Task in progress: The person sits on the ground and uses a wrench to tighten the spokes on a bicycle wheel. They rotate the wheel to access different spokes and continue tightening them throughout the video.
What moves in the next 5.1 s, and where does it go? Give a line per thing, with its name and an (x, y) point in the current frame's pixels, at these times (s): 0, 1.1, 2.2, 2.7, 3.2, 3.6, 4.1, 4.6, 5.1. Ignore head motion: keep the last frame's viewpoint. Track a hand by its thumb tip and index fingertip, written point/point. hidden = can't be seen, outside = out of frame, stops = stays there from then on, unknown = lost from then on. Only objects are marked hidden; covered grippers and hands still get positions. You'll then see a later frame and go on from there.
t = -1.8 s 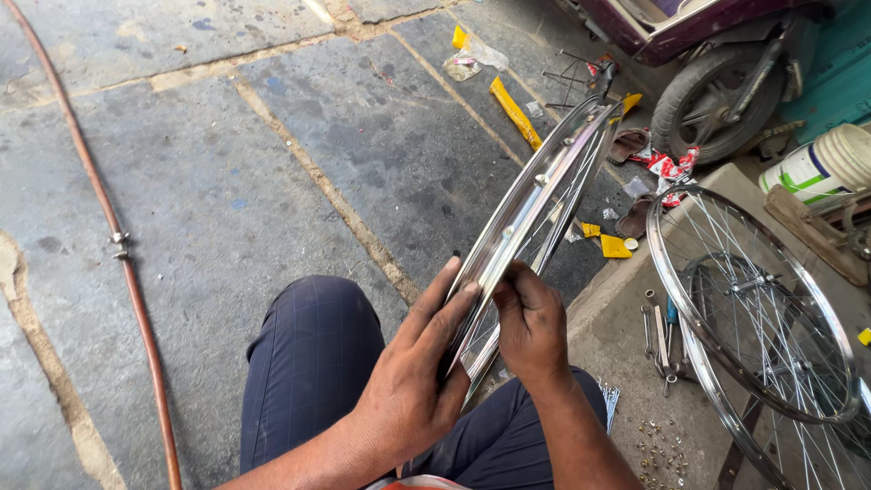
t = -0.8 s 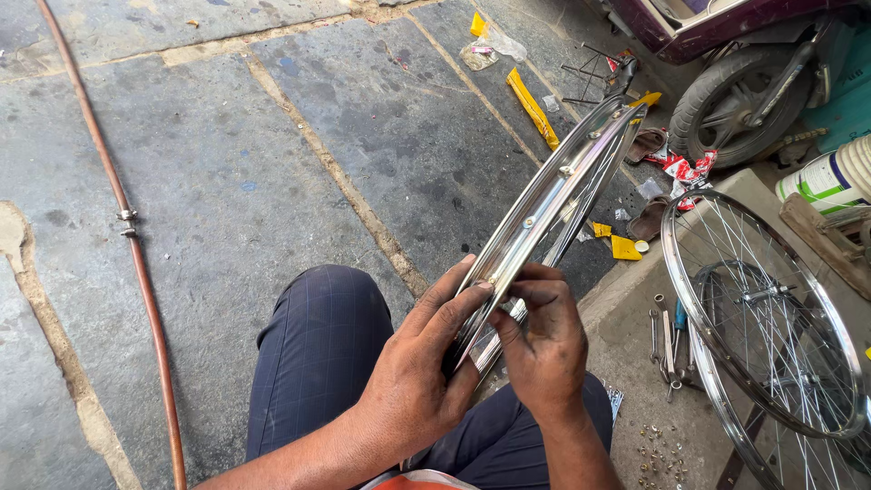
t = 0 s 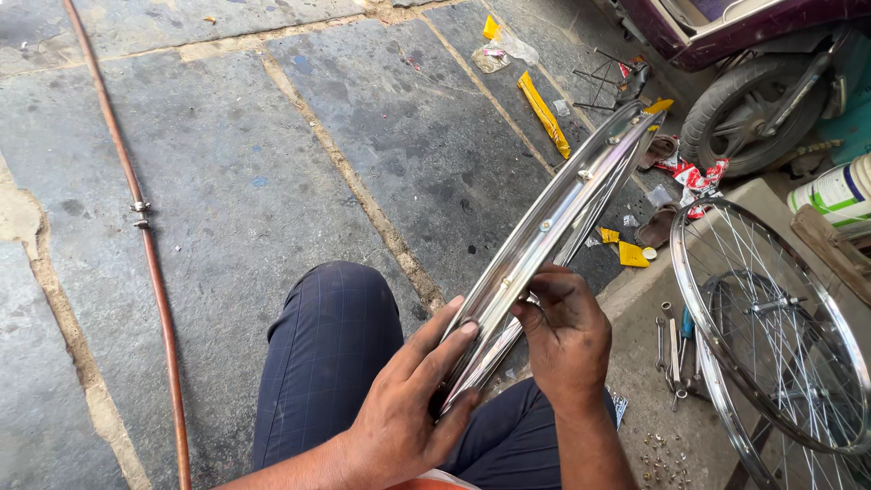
chrome spoked bicycle wheel: (550, 242) (550, 219) (550, 216) (550, 214) (548, 215) (545, 218) (535, 224) (556, 217) (553, 225)
left hand: (471, 394)/(472, 323) (471, 340)/(490, 266) (471, 341)/(491, 270) (466, 339)/(490, 268) (465, 340)/(489, 268) (463, 342)/(485, 267) (445, 374)/(458, 307) (460, 354)/(490, 259) (462, 356)/(496, 263)
right hand: (518, 302)/(530, 282) (479, 289)/(497, 250) (479, 265)/(510, 233) (477, 262)/(486, 242) (475, 264)/(481, 243) (498, 264)/(494, 249) (504, 248)/(518, 243) (516, 252)/(506, 244) (487, 287)/(500, 261)

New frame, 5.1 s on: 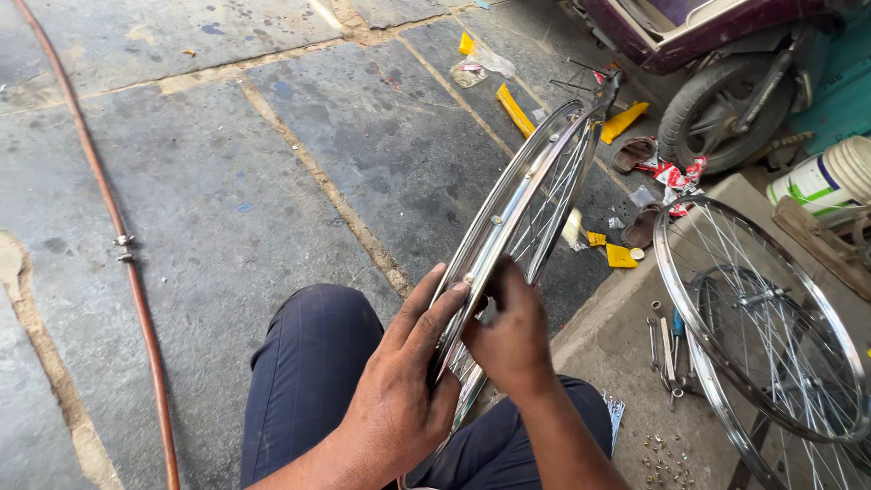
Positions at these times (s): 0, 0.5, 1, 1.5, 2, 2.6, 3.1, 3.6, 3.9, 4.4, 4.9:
chrome spoked bicycle wheel: (514, 238) (505, 234) (509, 237) (507, 236) (507, 232) (508, 236) (529, 232) (533, 233) (534, 232) (526, 243) (529, 234)
small metal spoke wrench: hidden (482, 305) (486, 316) (486, 308) (489, 309) (489, 299) (526, 269) (515, 276) (509, 281) (499, 287) (497, 286)
left hand: (436, 374)/(461, 279) (431, 379)/(452, 284) (426, 389)/(451, 296) (431, 386)/(448, 295) (435, 377)/(453, 287) (433, 387)/(437, 306) (458, 374)/(471, 285) (455, 374)/(473, 284) (457, 372)/(477, 281) (462, 357)/(472, 271) (462, 355)/(479, 266)
right hand: (463, 301)/(473, 274) (461, 307)/(485, 269) (468, 316)/(490, 289) (460, 299)/(492, 273) (465, 293)/(496, 265) (456, 307)/(465, 269) (500, 257)/(522, 245) (527, 232)/(535, 220) (500, 278)/(505, 267) (476, 270)/(496, 247) (474, 269)/(483, 248)

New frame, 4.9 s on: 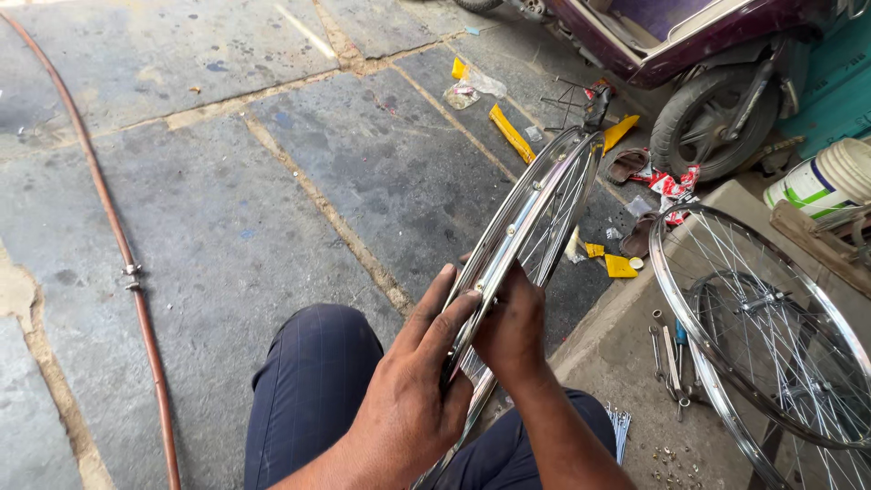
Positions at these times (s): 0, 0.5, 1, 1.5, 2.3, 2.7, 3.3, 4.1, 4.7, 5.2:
left hand: (455, 376)/(470, 287) (444, 378)/(469, 286) (444, 374)/(467, 286) (446, 377)/(469, 287) (451, 377)/(471, 290) (445, 381)/(466, 292) (445, 380)/(466, 296) (447, 380)/(456, 301) (451, 383)/(467, 290) (440, 380)/(458, 288)
right hand: (471, 290)/(480, 269) (462, 291)/(468, 264) (466, 300)/(473, 276) (464, 307)/(475, 274) (471, 287)/(472, 268) (477, 293)/(496, 272) (484, 279)/(482, 264) (475, 308)/(489, 293) (490, 315)/(500, 299) (470, 296)/(496, 279)

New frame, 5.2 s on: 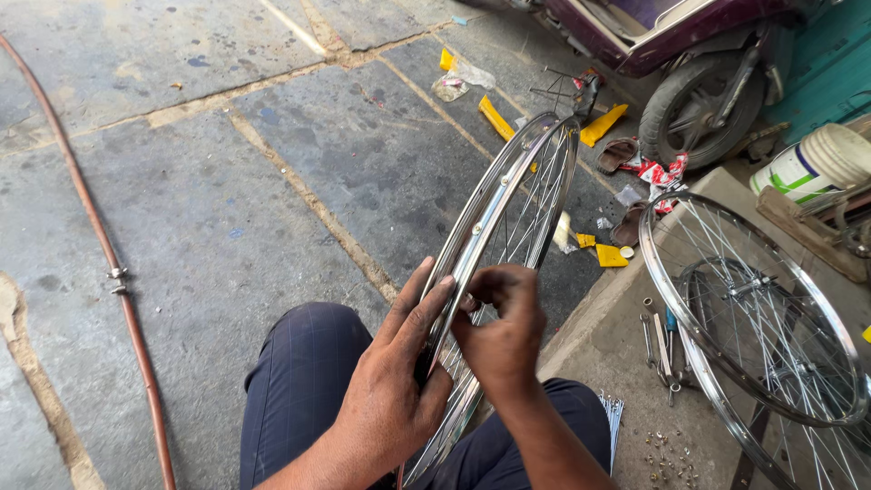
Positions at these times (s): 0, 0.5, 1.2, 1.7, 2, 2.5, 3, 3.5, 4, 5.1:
small metal spoke wrench: (471, 304) (472, 311) (465, 308) (467, 314) (469, 318) hidden hidden hidden (499, 318) (494, 315)
left hand: (425, 375)/(441, 283) (424, 381)/(440, 286) (420, 381)/(437, 284) (420, 384)/(432, 300) (417, 385)/(428, 303) (427, 385)/(439, 308) (428, 390)/(441, 309) (444, 381)/(454, 305) (456, 382)/(422, 275) (446, 381)/(417, 279)
right hand: (454, 290)/(480, 272) (458, 318)/(471, 296) (450, 298)/(473, 285) (450, 316)/(470, 298) (442, 314)/(452, 285) (447, 296)/(460, 277) (451, 296)/(466, 281) (460, 285)/(476, 270) (527, 280)/(508, 272) (462, 290)/(495, 272)

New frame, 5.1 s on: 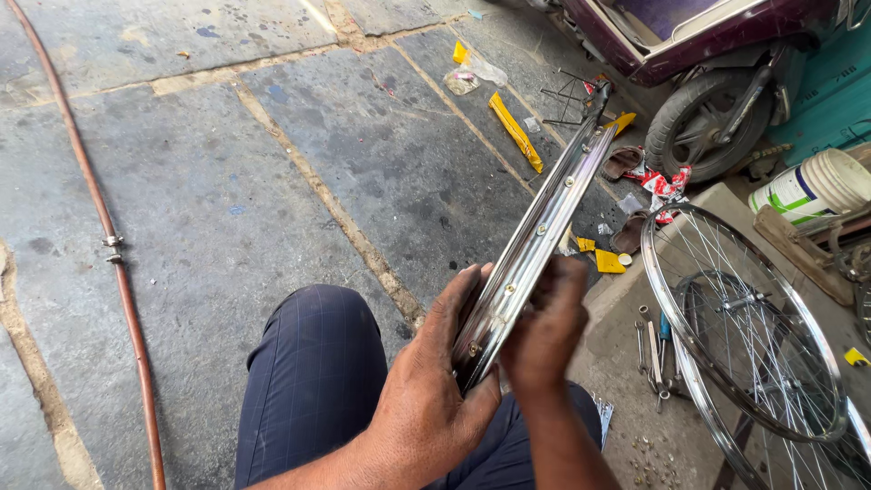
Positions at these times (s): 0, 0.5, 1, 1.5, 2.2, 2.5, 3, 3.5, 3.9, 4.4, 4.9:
chrome spoked bicycle wheel: (536, 248) (534, 248) (532, 249) (527, 250) (519, 248) (521, 250) (518, 247) (520, 245) (531, 245) (529, 249) (526, 251)
left hand: (488, 372)/(466, 267) (488, 371)/(462, 269) (483, 379)/(459, 271) (484, 374)/(459, 268) (471, 378)/(449, 270) (478, 376)/(454, 269) (474, 373)/(445, 266) (480, 372)/(453, 266) (483, 380)/(457, 272) (480, 383)/(458, 273) (486, 393)/(462, 285)
right hand: (495, 282)/(530, 266) (494, 286)/(523, 285) (486, 276)/(500, 262) (483, 288)/(514, 287) (502, 304)/(501, 269) (480, 296)/(508, 291) (472, 279)/(484, 252) (478, 298)/(506, 290) (497, 268)/(509, 254) (498, 305)/(504, 265) (493, 303)/(512, 272)

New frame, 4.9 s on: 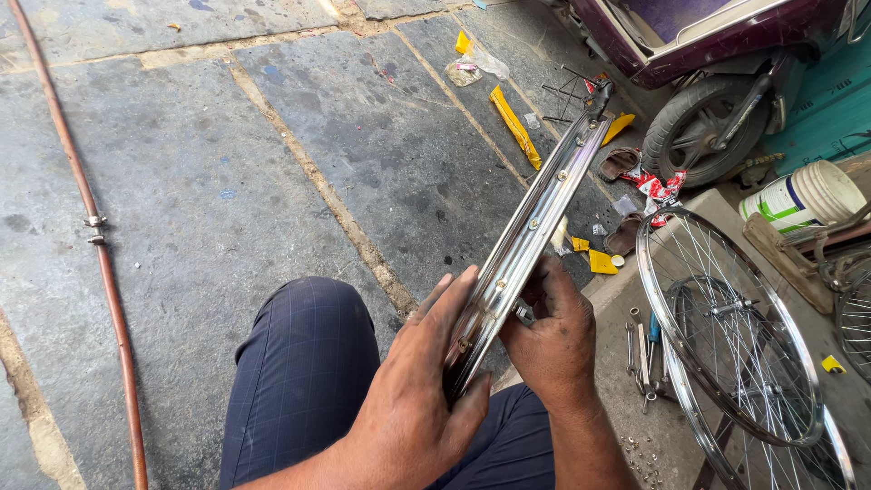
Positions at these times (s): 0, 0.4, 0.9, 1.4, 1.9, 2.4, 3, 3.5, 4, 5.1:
chrome spoked bicycle wheel: (525, 248) (523, 251) (558, 240) (547, 246) (545, 248) (548, 247) (540, 249) (542, 247) (535, 249) (530, 262)
small metal spoke wrench: (524, 313) (517, 296) hidden hidden hidden (501, 299) (512, 297) (511, 297) hidden hidden
left hand: (479, 389)/(459, 280) (451, 410)/(468, 325) (497, 353)/(515, 252) (479, 359)/(499, 257) (480, 361)/(507, 271) (482, 362)/(501, 272) (474, 368)/(501, 281) (474, 366)/(501, 282) (468, 367)/(492, 282) (460, 392)/(476, 309)
right hand: (489, 299)/(509, 268) (523, 269)/(519, 250) (509, 280)/(508, 270) (535, 247)/(507, 234) (477, 265)/(484, 244) (474, 286)/(487, 249) (503, 302)/(509, 279) (497, 300)/(510, 275) (495, 285)/(490, 262) (486, 315)/(477, 305)

